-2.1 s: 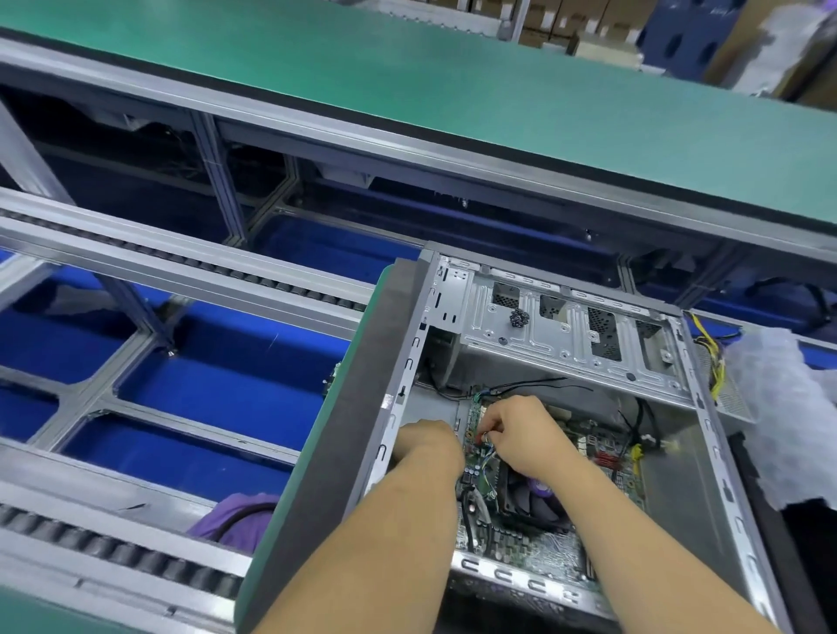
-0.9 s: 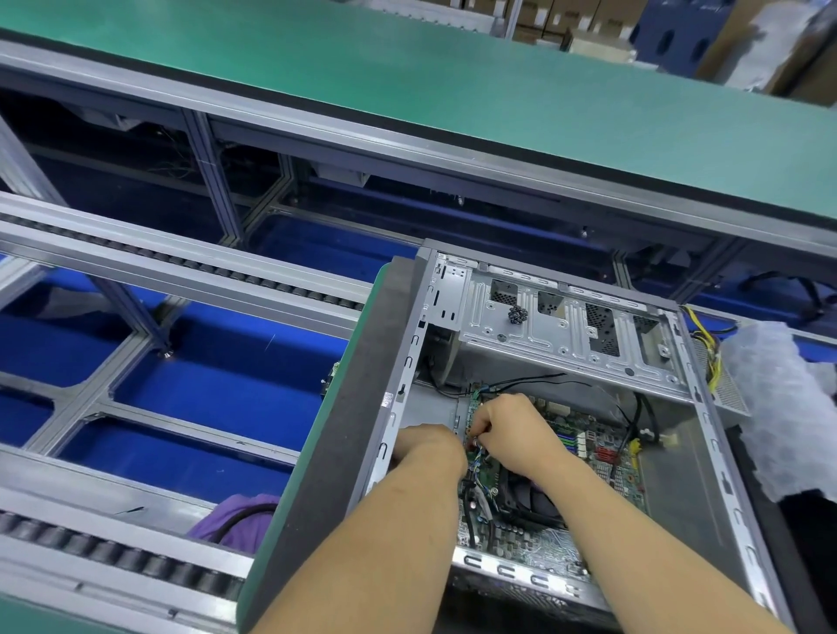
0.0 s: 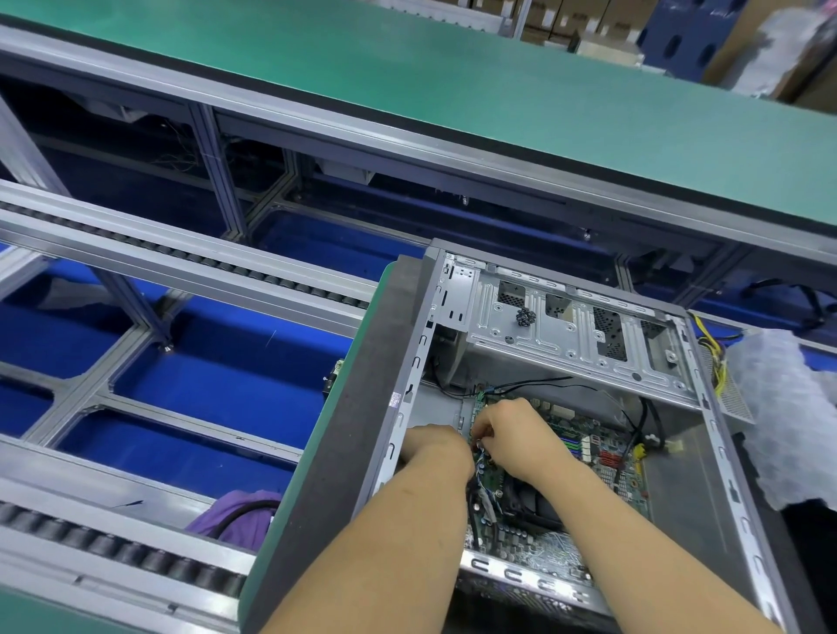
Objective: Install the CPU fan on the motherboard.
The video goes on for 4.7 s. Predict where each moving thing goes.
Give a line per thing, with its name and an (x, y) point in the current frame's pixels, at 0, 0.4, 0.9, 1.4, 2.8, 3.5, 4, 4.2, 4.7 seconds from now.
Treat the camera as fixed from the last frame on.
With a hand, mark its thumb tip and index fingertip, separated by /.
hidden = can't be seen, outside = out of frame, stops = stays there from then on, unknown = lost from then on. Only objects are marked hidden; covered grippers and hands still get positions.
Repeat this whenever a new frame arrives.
left hand: (443, 466)/(438, 454) (443, 466)/(439, 453) (445, 469)/(440, 452) (446, 468)/(440, 457) (452, 431)/(459, 422) (438, 321)/(438, 298) (433, 320)/(425, 300) stops
right hand: (495, 435)/(475, 438) (489, 438)/(487, 448) (491, 438)/(491, 447) (493, 441)/(503, 448) (499, 447)/(500, 450) (486, 442)/(482, 446) (484, 444)/(483, 449) (472, 448)/(492, 455) (493, 446)/(492, 455)

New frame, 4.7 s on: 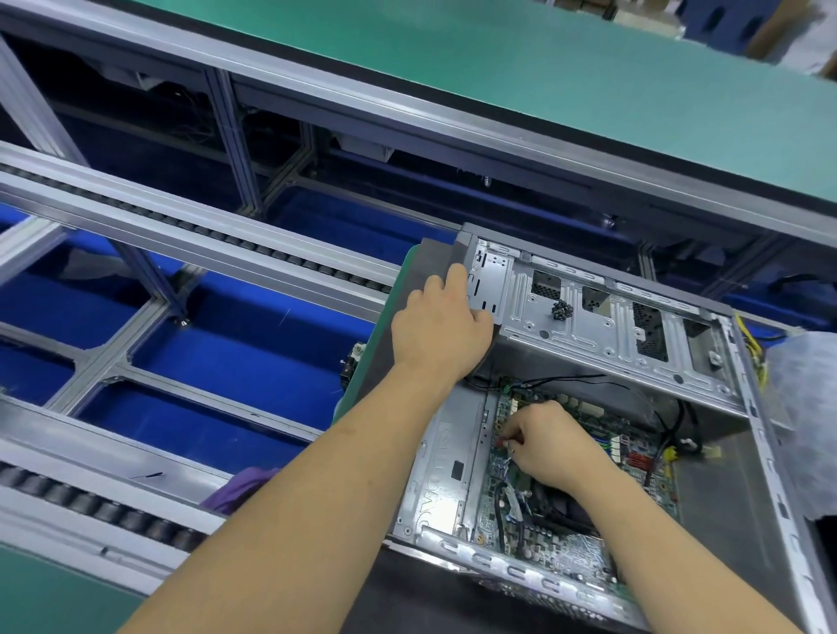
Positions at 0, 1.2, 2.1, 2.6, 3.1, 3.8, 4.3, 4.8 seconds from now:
black CPU fan with purple hub: (561, 507) (561, 507) (561, 507) (561, 507) (561, 507) (591, 495) (582, 492) (579, 488)
left hand: (467, 310)/(457, 289) (468, 309)/(458, 285) (469, 308)/(458, 284) (471, 307)/(459, 281) (491, 327)/(497, 299) (559, 468)/(522, 462) (554, 446)/(516, 471) (508, 481)/(510, 490)
right hand: (519, 442)/(517, 450) (516, 439)/(521, 448) (508, 437)/(518, 448) (507, 441)/(515, 454) (568, 423)/(572, 436) (569, 483)/(628, 504) (569, 479)/(595, 499) (564, 480)/(604, 496)

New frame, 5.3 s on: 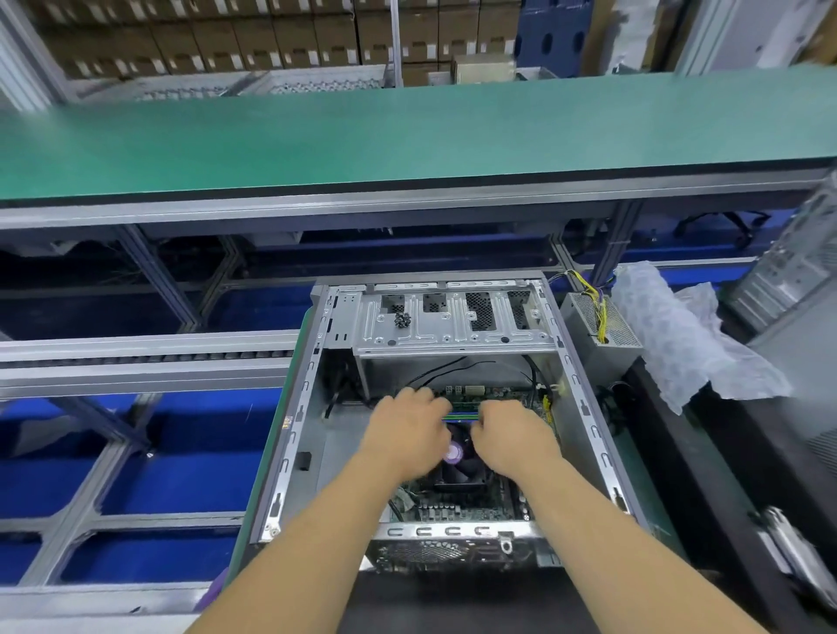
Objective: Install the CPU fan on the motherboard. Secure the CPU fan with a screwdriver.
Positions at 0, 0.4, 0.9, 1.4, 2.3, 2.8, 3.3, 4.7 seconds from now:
long screwdriver with orange and black handle: hidden hidden outside outside outside (420, 369) (509, 292) (476, 307)
left hand: (442, 420)/(442, 408) (449, 438)/(443, 424) (233, 488)/(238, 496) outside outside (346, 443)/(336, 459) (456, 352)/(462, 360) (448, 465)/(401, 448)
right hand: (471, 418)/(487, 432) (463, 428)/(465, 413) (273, 510)/(265, 488) outside outside (397, 378)/(370, 423) (507, 260)/(513, 279) (474, 248)/(479, 258)

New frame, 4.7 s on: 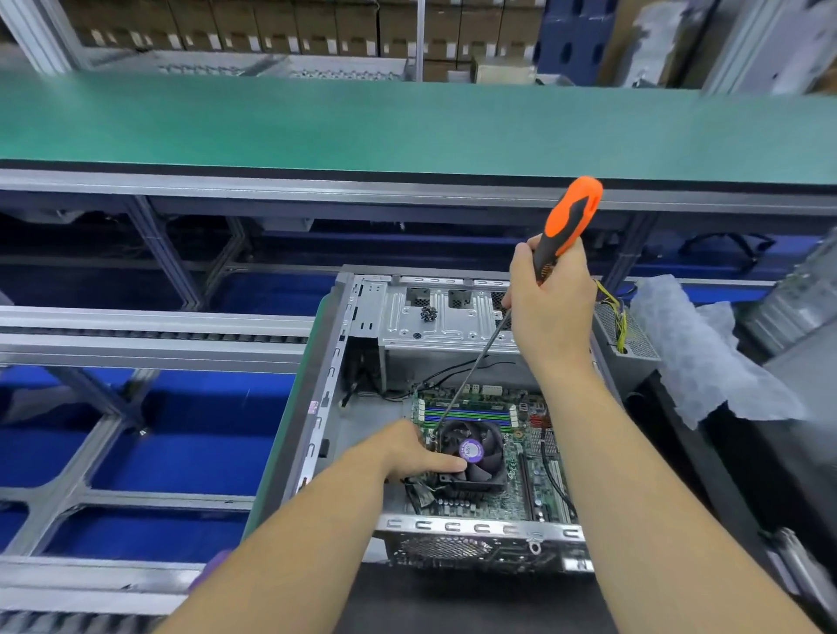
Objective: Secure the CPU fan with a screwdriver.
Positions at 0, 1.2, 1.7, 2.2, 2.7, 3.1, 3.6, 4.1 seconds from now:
long screwdriver with orange and black handle: (515, 306) (436, 294) (457, 292) (455, 290) (448, 300) (432, 309) (449, 295) (442, 303)
left hand: (468, 463)/(415, 443) (466, 441)/(418, 439) (466, 442)/(417, 436) (465, 444)/(419, 440) (464, 440)/(415, 441) (467, 441)/(414, 440) (466, 441)/(416, 448) (461, 437)/(409, 454)
right hand: (523, 246)/(526, 256) (402, 224)/(410, 179) (430, 206)/(431, 178) (437, 186)/(425, 167) (419, 221)/(408, 188) (410, 238)/(381, 192) (420, 208)/(420, 174) (418, 226)/(399, 180)

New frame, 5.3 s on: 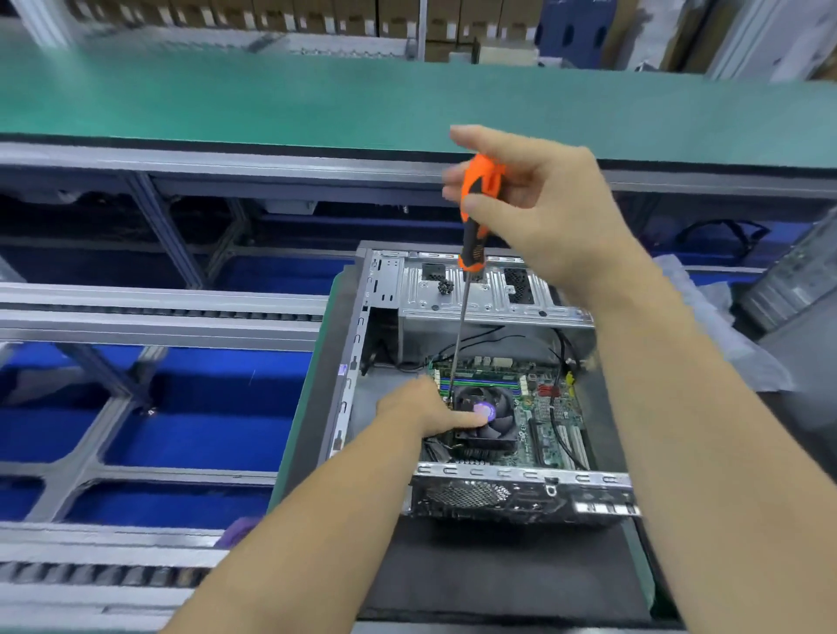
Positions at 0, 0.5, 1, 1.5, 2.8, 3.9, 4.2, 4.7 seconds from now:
black CPU fan with purple hub: (484, 418) (483, 419) (483, 417) (485, 418) (485, 418) (500, 422) stops
long screwdriver with orange and black handle: (469, 269) (479, 272) (494, 276) (485, 279) (486, 273) (603, 292) stops
left hand: (492, 417)/(433, 415) (491, 424)/(434, 419) (493, 419)/(435, 428) (504, 415)/(436, 430) (499, 413)/(431, 419) (491, 460)/(506, 378) stops
right hand: (463, 205)/(450, 141) (462, 203)/(456, 154) (466, 196)/(479, 180) (478, 219)/(464, 163) (453, 209)/(471, 173) (599, 230)/(618, 175) stops

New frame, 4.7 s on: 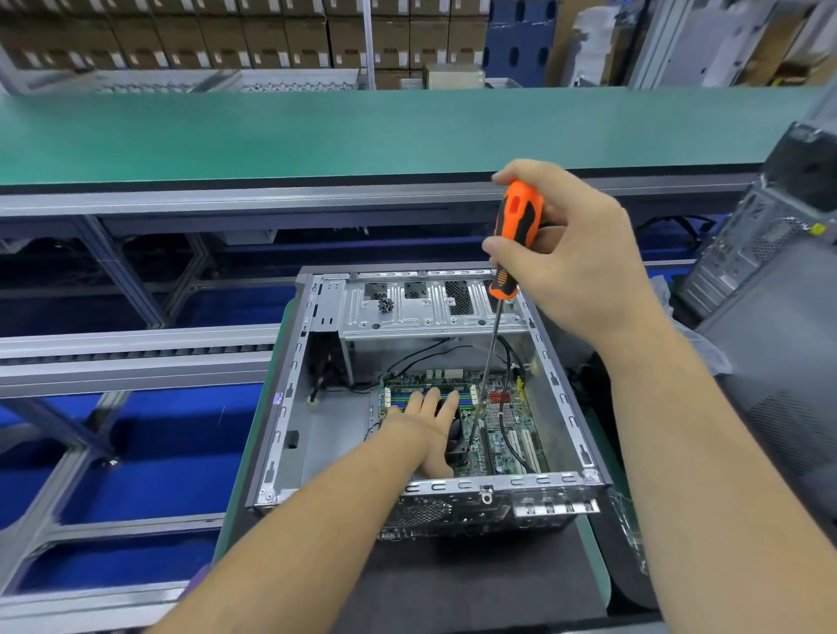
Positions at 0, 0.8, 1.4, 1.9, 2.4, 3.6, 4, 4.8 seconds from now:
long screwdriver with orange and black handle: (502, 295) (496, 314) (499, 311) (496, 304) (504, 304) (491, 315) stops
right hand: (485, 244)/(492, 187) (490, 245)/(485, 197) (488, 233)/(486, 181) (470, 241)/(463, 182) (474, 241)/(479, 196) (476, 273)/(451, 190) (485, 250)/(472, 176) (472, 256)/(464, 190)

